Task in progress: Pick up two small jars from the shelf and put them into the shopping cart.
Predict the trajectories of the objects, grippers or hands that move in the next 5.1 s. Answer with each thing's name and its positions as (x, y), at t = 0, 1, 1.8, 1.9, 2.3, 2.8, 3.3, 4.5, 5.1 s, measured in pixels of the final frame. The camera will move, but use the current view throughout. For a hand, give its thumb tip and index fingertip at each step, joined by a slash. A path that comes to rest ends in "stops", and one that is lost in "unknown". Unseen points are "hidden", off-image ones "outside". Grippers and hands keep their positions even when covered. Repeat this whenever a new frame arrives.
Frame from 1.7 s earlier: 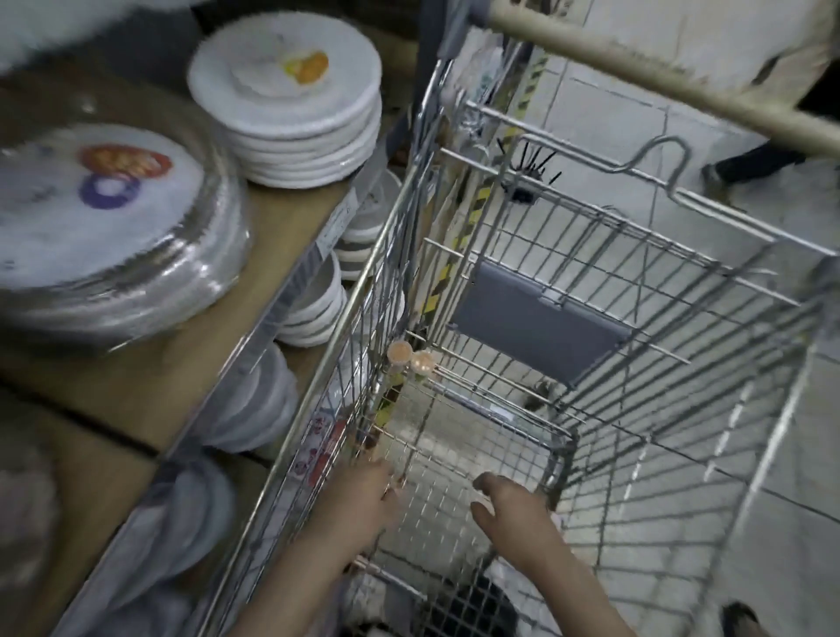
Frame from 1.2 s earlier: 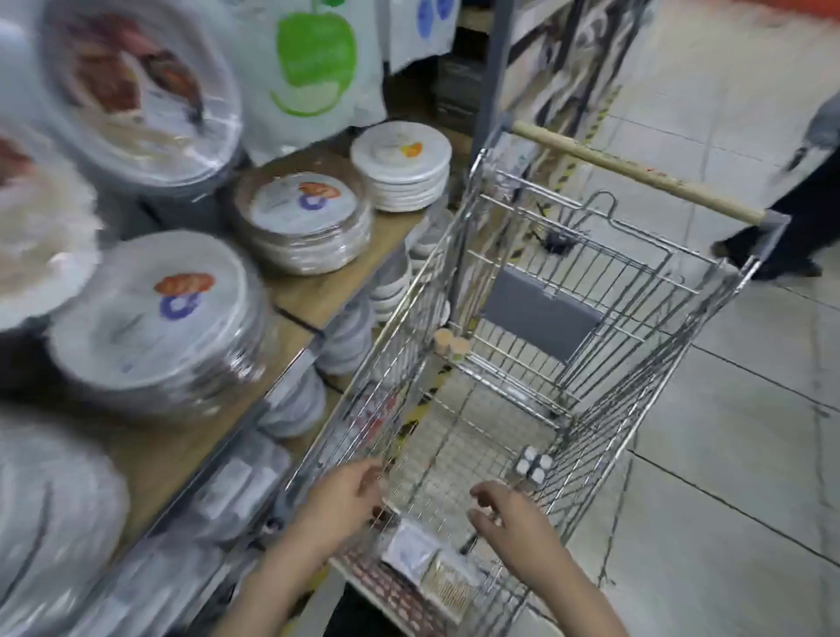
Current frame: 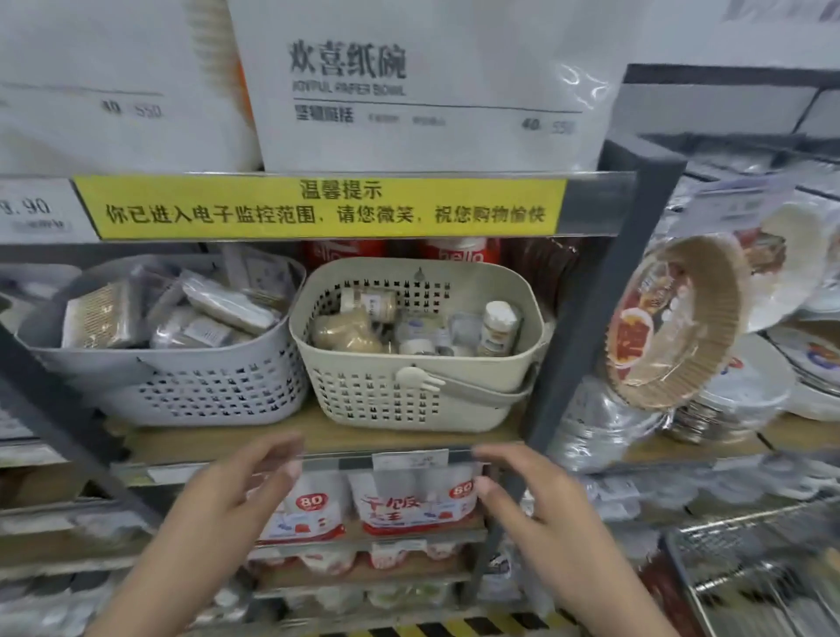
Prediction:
white-lidded toothpick jar: (369, 305) (379, 302) (381, 306) (381, 305) (383, 303) (388, 267) (477, 348) outside outside
white-lidded toothpick jar: (497, 328) (486, 333) (476, 324) (474, 324) (470, 317) (475, 293) (594, 396) outside outside
left hand: (304, 458)/(319, 433) (379, 303)/(381, 273) (391, 313)/(376, 277) (392, 314)/(378, 278) (383, 313)/(375, 280) (400, 284)/(387, 262) (505, 412)/(482, 314) outside outside
right hand: (472, 473)/(465, 455) (489, 326)/(482, 302) (473, 335)/(475, 304) (468, 336)/(470, 303) (461, 330)/(468, 285) (457, 316)/(473, 270) (562, 431)/(635, 354) outside outside

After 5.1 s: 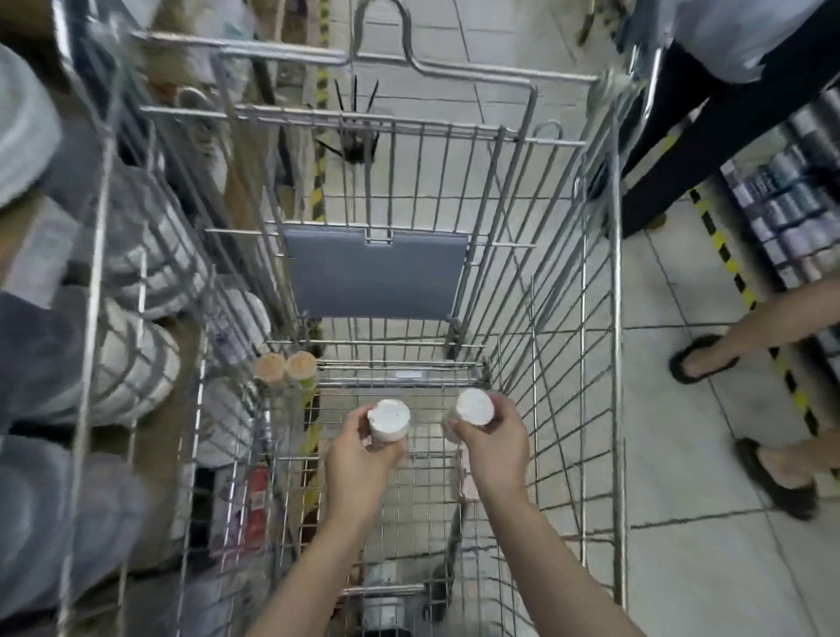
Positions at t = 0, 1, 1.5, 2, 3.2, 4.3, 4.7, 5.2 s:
white-lidded toothpick jar: (388, 423) (445, 372) (449, 366) stops
white-lidded toothpick jar: (470, 412) (475, 377) stops
left hand: (411, 444)/(383, 406) (455, 386)/(445, 359) (457, 381)/(444, 358) (451, 383)/(444, 360) outside unknown
right hand: (449, 421)/(474, 396) (462, 381)/(478, 367) (471, 376)/(479, 365) (476, 392)/(485, 373) outside unknown

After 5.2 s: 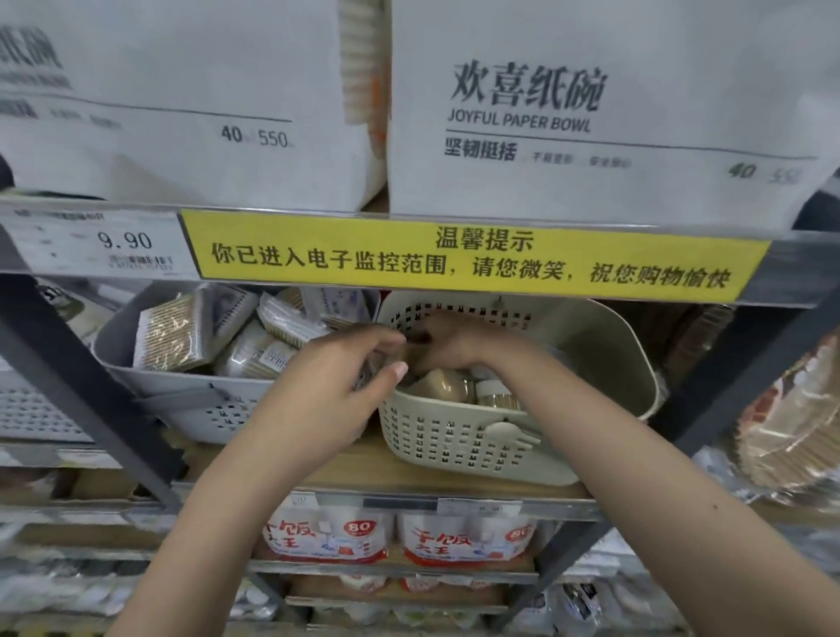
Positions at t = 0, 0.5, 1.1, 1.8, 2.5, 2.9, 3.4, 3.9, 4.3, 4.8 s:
clear-lidded toothpick jar: (440, 386) (458, 385) (442, 337) (643, 596) outside outside outside outside outside outside
clear-lidded toothpick jar: (415, 352) (517, 339) (565, 353) outside outside outside outside outside outside outside
left hand: (404, 357)/(408, 329) (455, 392)/(462, 371) (441, 346)/(435, 298) outside/(664, 566) outside outside outside outside outside outside
right hand: (394, 374)/(402, 358) (505, 354)/(511, 320) (545, 374)/(557, 331) outside/(741, 558) outside outside outside outside outside outside

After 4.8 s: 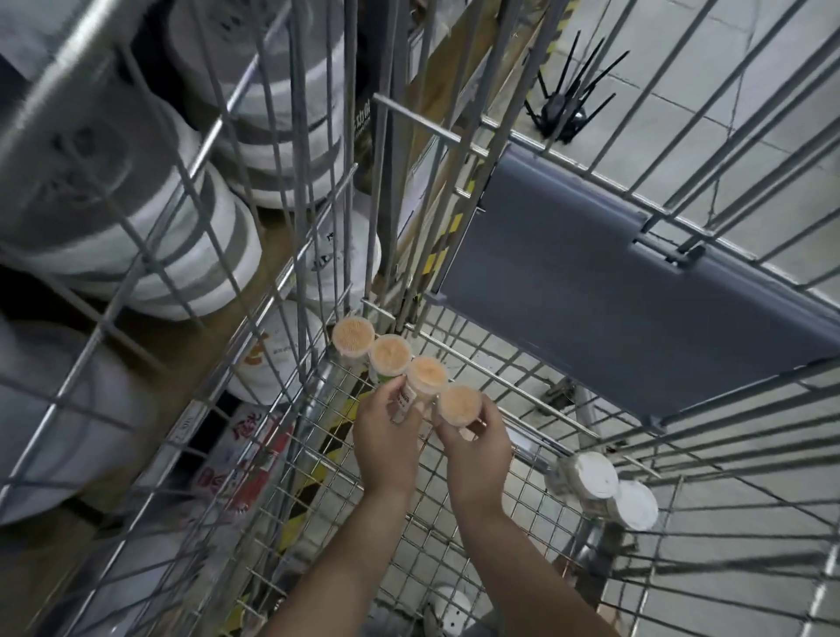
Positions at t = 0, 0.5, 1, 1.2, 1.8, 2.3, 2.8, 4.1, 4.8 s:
left hand: (423, 401)/(409, 377) (431, 402)/(410, 380) (432, 399)/(405, 380) (425, 406)/(402, 388) outside unknown
right hand: (433, 411)/(456, 390) (431, 408)/(456, 386) (437, 406)/(469, 392) (436, 406)/(468, 392) outside unknown

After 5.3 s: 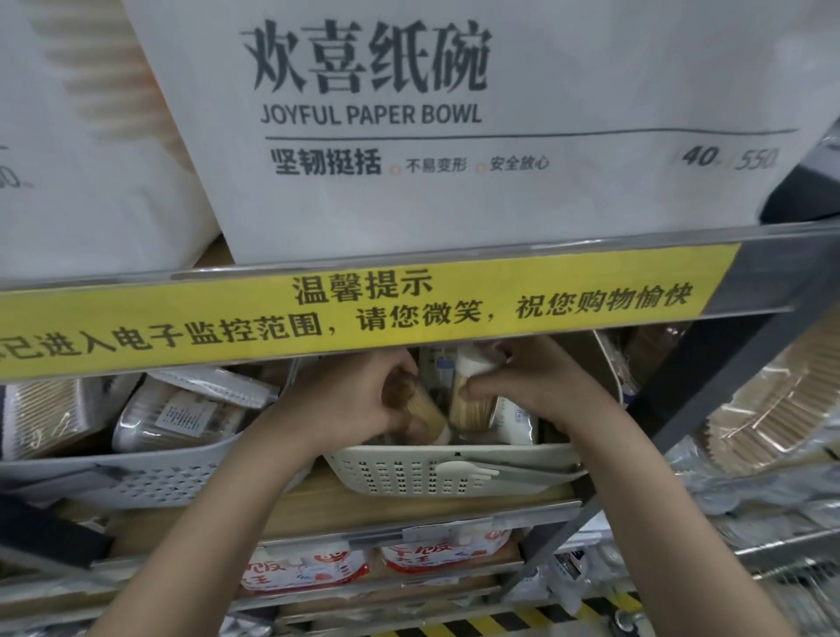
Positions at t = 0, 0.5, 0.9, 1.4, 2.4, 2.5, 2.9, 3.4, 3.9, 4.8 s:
white-lidded toothpick jar: (419, 411) (394, 391) (431, 477) (666, 619) outside outside outside outside outside outside
white-lidded toothpick jar: (474, 390) (512, 378) (542, 490) outside outside outside outside outside outside outside
left hand: (423, 412)/(421, 365) (406, 434)/(355, 372) (420, 583)/(415, 460) outside/(697, 591) outside outside outside outside outside outside
right hand: (461, 389)/(467, 352) (485, 405)/(507, 336) (491, 537)/(575, 411) outside/(838, 622) outside outside outside outside outside outside

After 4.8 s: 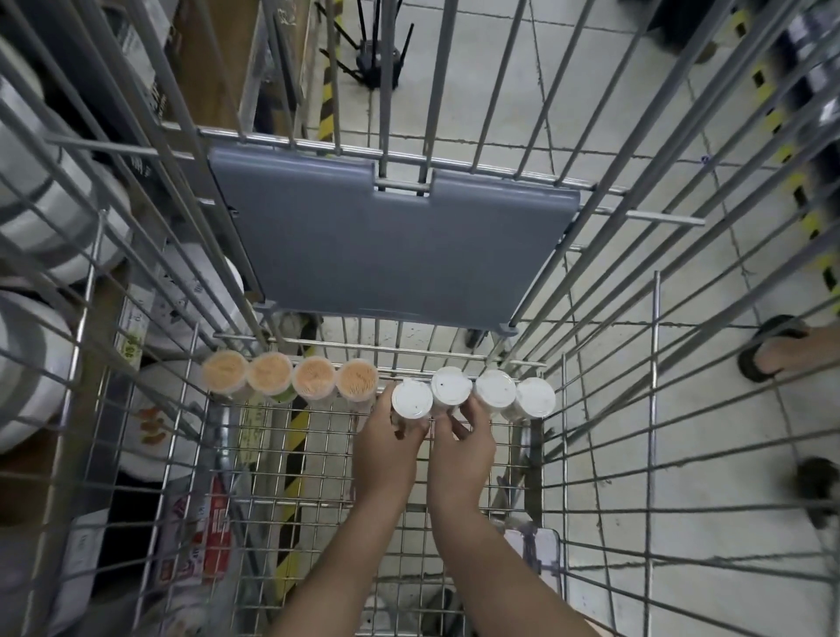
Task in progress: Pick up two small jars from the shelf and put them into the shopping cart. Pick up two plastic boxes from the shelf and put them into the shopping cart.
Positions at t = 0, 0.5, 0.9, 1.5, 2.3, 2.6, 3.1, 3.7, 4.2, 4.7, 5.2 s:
left hand: (431, 415)/(410, 387) (423, 406)/(405, 378) (391, 480)/(390, 453) unknown
right hand: (439, 406)/(460, 384) (452, 432)/(464, 395) (451, 481)/(446, 458) unknown

